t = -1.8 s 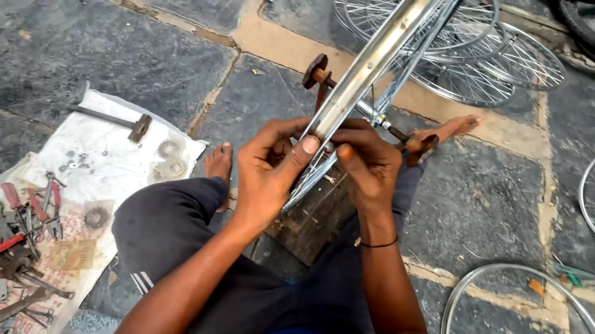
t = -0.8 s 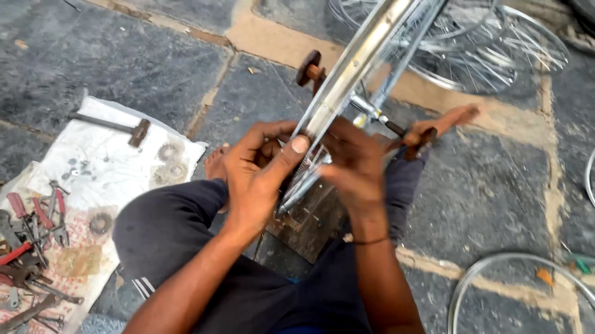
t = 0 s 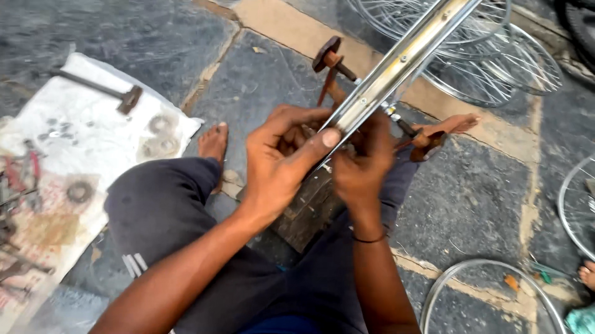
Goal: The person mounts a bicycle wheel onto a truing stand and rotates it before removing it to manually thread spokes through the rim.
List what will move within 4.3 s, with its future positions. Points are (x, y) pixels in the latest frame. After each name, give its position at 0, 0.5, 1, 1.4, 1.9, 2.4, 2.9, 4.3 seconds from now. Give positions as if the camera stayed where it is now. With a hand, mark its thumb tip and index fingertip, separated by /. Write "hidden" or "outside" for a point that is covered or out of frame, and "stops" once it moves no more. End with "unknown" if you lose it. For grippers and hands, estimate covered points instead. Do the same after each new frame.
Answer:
chrome spoked bicycle wheel: (386, 83) (396, 66) (391, 86) (387, 85) (409, 78) (409, 79) (403, 70) (395, 75)
small round metal spoke wrench: hidden hidden hidden (336, 152) (340, 139) (339, 135) hidden (340, 139)
left hand: (328, 137)/(326, 123) (330, 142)/(329, 114) (334, 132)/(324, 128) (327, 138)/(320, 120) (322, 132)/(317, 124) (323, 133)/(319, 123) (320, 140)/(316, 119) (321, 137)/(314, 134)
right hand: (337, 145)/(349, 130) (361, 144)/(365, 125) (357, 138)/(355, 109) (338, 144)/(353, 106) (337, 158)/(338, 123) (331, 142)/(342, 125) (334, 145)/(346, 103) (332, 157)/(316, 116)

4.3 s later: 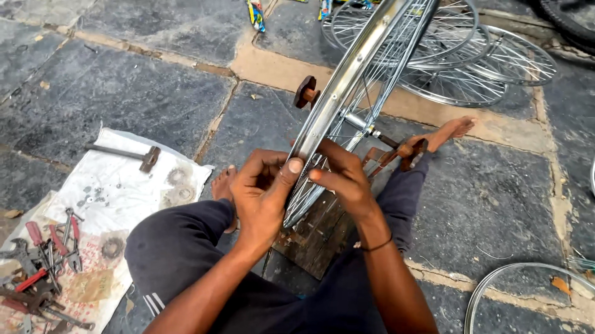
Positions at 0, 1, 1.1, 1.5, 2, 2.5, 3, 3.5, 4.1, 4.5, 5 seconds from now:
chrome spoked bicycle wheel: (351, 100) (342, 104) (341, 96) (347, 100) (349, 105) (346, 103) (352, 94) (354, 93) (347, 106) (359, 99) (385, 96)
small round metal spoke wrench: (317, 162) (330, 157) (323, 147) (313, 157) (318, 173) (312, 166) hidden hidden (317, 167) (320, 166) (324, 165)
left hand: (297, 163)/(294, 162) (288, 163)/(284, 148) (283, 159)/(283, 150) (291, 160)/(292, 155) (296, 161)/(294, 152) (297, 160)/(295, 153) (298, 172)/(298, 152) (306, 167)/(301, 158) (297, 163)/(292, 161) (310, 163)/(306, 152) (325, 171)/(322, 161)
right hand: (311, 180)/(294, 146) (318, 165)/(334, 151) (321, 164)/(345, 145) (307, 169)/(309, 153) (315, 177)/(318, 140) (309, 175)/(318, 139) (323, 184)/(324, 154) (315, 182)/(314, 148) (325, 164)/(320, 133) (319, 162)/(326, 149) (327, 166)/(336, 152)

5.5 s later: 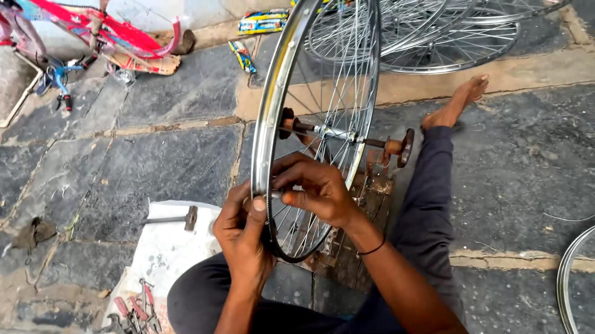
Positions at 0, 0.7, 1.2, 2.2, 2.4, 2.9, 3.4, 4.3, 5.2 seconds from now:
chrome spoked bicycle wheel: (321, 125) (315, 126) (302, 127) (294, 125) (293, 126) (279, 136) (270, 130) (282, 147) (271, 150)
small round metal spoke wrench: (277, 194) (283, 186) (282, 200) (287, 191) hidden hidden hidden (284, 191) (277, 206)
left hand: (263, 199)/(262, 181) (263, 197)/(265, 181) (261, 191)/(263, 181) (259, 196)/(257, 184) (263, 197)/(262, 183) (234, 200)/(255, 187) (258, 205)/(255, 188) (253, 202)/(251, 212) (246, 203)/(253, 190)
right hand: (283, 198)/(278, 176) (277, 198)/(281, 183) (278, 196)/(280, 184) (282, 198)/(283, 185) (276, 198)/(277, 189) (283, 199)/(282, 189) (266, 200)/(282, 177) (286, 194)/(289, 167) (277, 205)/(270, 180)

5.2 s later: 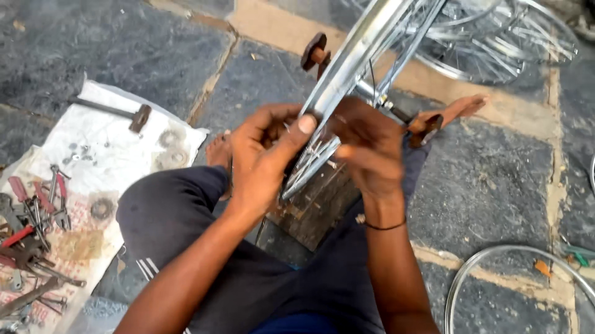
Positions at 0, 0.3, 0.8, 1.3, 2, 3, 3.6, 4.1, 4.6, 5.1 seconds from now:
chrome spoked bicycle wheel: (363, 72) (367, 63) (367, 66) (366, 60) (372, 55) (371, 67) (375, 70) (371, 64) (367, 69) (371, 53)
small round metal spoke wrench: (325, 139) (329, 135) (331, 127) (333, 122) hidden (327, 123) (318, 126) (328, 133) (322, 132) (335, 135)
left hand: (310, 121)/(310, 112) (310, 120)/(308, 109) (314, 122)/(312, 112) (308, 119)/(307, 109) (308, 138)/(311, 111) (303, 124)/(297, 126) (303, 123)/(299, 113) (301, 123)/(297, 112) (309, 123)/(301, 113) (305, 136)/(311, 117)
right hand: (327, 138)/(330, 109) (326, 136)/(328, 108) (324, 132)/(333, 99) (322, 134)/(327, 109) (327, 149)/(341, 106) (328, 141)/(322, 113) (311, 135)/(320, 107) (321, 144)/(320, 115) (308, 129)/(315, 94) (325, 144)/(336, 127)

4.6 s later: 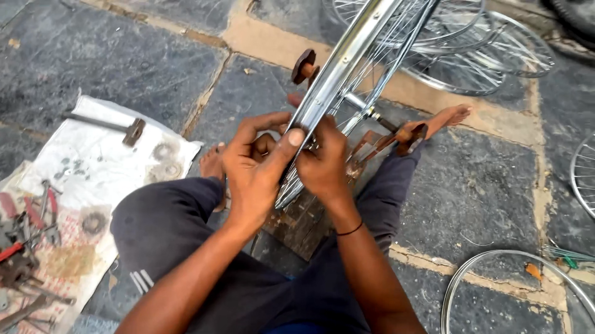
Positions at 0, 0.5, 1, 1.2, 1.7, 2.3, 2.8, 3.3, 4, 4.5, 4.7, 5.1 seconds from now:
chrome spoked bicycle wheel: (351, 82) (354, 68) (347, 69) (352, 78) (342, 78) (342, 82) (344, 82) (349, 76) (349, 69) (352, 71) (351, 73) (346, 81)
small round metal spoke wrench: (311, 142) (323, 144) (326, 129) (326, 141) (313, 143) (316, 144) (312, 143) (321, 141) hidden hidden hidden (325, 131)
left hand: (299, 134)/(291, 124) (295, 146)/(300, 127) (294, 133)/(288, 125) (297, 134)/(292, 134) (291, 134)/(291, 130) (294, 129)/(294, 127) (296, 135)/(295, 133) (297, 132)/(294, 130) (294, 143)/(294, 119) (304, 137)/(303, 155) (301, 138)/(300, 157) (294, 138)/(284, 149)
right hand: (298, 139)/(303, 106) (315, 153)/(325, 136) (326, 143)/(347, 126) (324, 148)/(326, 119) (309, 152)/(314, 112) (310, 154)/(313, 118) (309, 152)/(315, 128) (304, 151)/(311, 127) (313, 161)/(322, 133) (334, 143)/(345, 120) (323, 140)/(335, 125) (322, 139)/(332, 123)

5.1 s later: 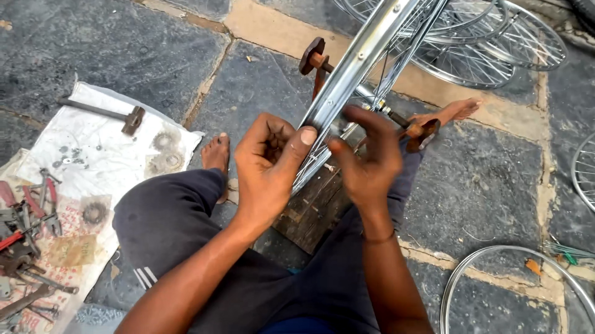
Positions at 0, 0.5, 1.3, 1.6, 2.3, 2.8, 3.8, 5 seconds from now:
chrome spoked bicycle wheel: (364, 74) (369, 75) (368, 72) (370, 72) (374, 62) (375, 68) (377, 69) (368, 69)
small round metal spoke wrench: (338, 126) (325, 136) hidden hidden hidden hidden (342, 135) (331, 149)
left hand: (306, 134)/(295, 145) (303, 135)/(295, 135) (306, 135)/(297, 124) (309, 137)/(298, 125) (309, 134)/(296, 122) (306, 149)/(306, 114) (316, 125)/(310, 128) (313, 127)/(309, 118)
right hand: (334, 135)/(345, 118) (319, 144)/(316, 130) (312, 144)/(318, 107) (310, 143)/(317, 98) (317, 149)/(321, 104) (331, 154)/(338, 129) (338, 134)/(341, 108) (324, 143)/(332, 114)

